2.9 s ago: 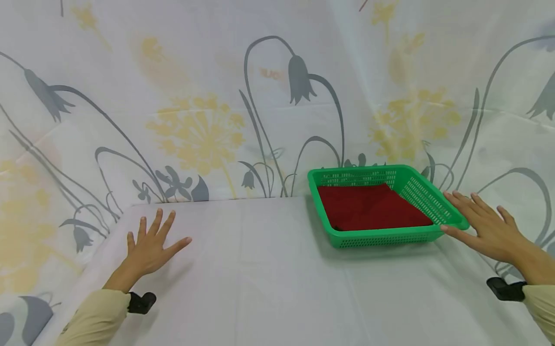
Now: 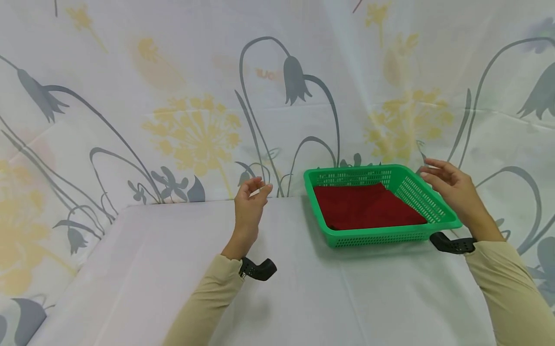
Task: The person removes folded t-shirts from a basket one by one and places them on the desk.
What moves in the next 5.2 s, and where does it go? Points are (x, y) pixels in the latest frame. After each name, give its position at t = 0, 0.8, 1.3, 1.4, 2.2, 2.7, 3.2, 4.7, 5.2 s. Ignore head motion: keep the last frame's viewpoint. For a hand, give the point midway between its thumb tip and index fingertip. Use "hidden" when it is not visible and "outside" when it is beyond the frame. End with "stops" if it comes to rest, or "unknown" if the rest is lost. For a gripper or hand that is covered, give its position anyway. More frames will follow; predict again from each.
left hand: (270, 182) (310, 186) (329, 189) (331, 190) (345, 190) (346, 191) (346, 196) (349, 199) (350, 200)
right hand: (423, 169) (415, 180) (411, 185) (411, 186) (405, 193) (400, 196) (399, 198) (398, 192) (394, 194)

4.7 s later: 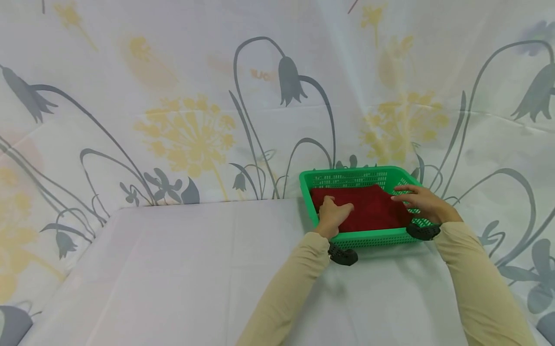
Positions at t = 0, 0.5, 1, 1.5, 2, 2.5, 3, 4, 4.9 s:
folded red t-shirt: (361, 209) (359, 208) (360, 208) (361, 207) (362, 204) (367, 202) (369, 202) (374, 200) (376, 195)
left hand: (345, 201) (346, 202) (346, 203) (346, 202) (348, 202) (351, 203) (342, 201) (350, 198) (347, 186)
right hand: (394, 193) (390, 195) (375, 196) (376, 195) (380, 191) (389, 189) (389, 189) (396, 184) (398, 173)

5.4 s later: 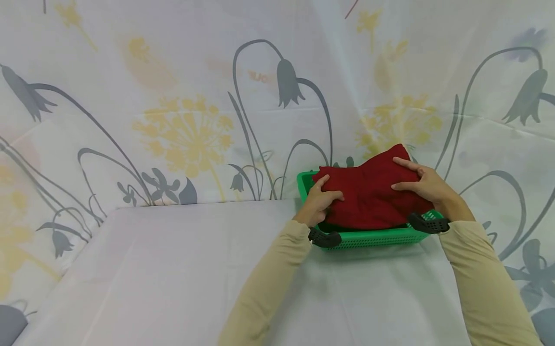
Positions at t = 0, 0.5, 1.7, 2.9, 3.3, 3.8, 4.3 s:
folded red t-shirt: (371, 193) (367, 193) (352, 198) (309, 209) (289, 209) (262, 212) (246, 218)
left hand: (339, 185) (335, 184) (314, 183) (268, 193) (247, 196) (222, 201) (206, 207)
right hand: (393, 171) (391, 172) (385, 176) (347, 191) (326, 191) (300, 194) (282, 200)

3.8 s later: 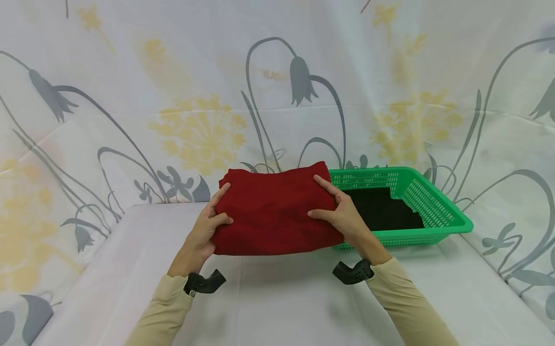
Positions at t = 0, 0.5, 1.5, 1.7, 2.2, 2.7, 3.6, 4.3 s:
folded red t-shirt: (275, 210) (259, 216) (248, 221) (244, 219) (239, 221) (239, 225) stops
left hand: (235, 199) (220, 205) (215, 208) (213, 205) (207, 210) (207, 214) (205, 224) (203, 227)
right hand: (314, 193) (295, 199) (280, 208) (278, 207) (270, 210) (270, 214) (276, 215) (279, 220)

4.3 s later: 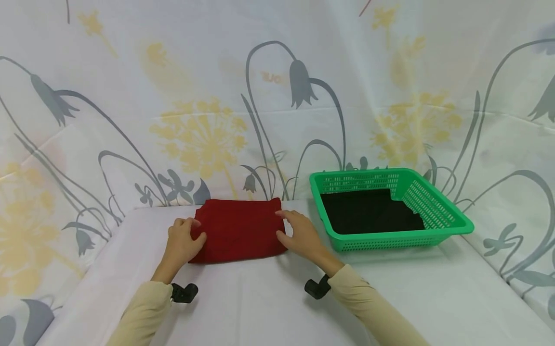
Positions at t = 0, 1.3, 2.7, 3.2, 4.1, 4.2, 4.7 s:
left hand: (204, 229) (278, 207) (338, 185) (347, 185) (346, 195) (346, 196) (342, 203)
right hand: (279, 222) (362, 201) (403, 177) (402, 182) (401, 193) (401, 195) (404, 199)

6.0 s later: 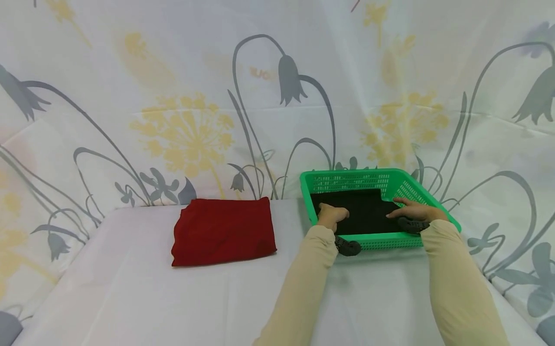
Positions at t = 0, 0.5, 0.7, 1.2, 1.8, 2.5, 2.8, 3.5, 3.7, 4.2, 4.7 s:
folded black t-shirt: (360, 212) (361, 213) (362, 213) (364, 213) (366, 213) (372, 208) (374, 205) (374, 199) (374, 197) (370, 196) (362, 198)
left hand: (335, 208) (340, 208) (341, 208) (342, 206) (346, 203) (348, 196) (348, 193) (344, 186) (342, 185) (334, 181) (325, 181)
right hand: (393, 207) (394, 209) (393, 210) (390, 209) (390, 203) (394, 196) (397, 192) (402, 184) (403, 183) (404, 179) (398, 184)

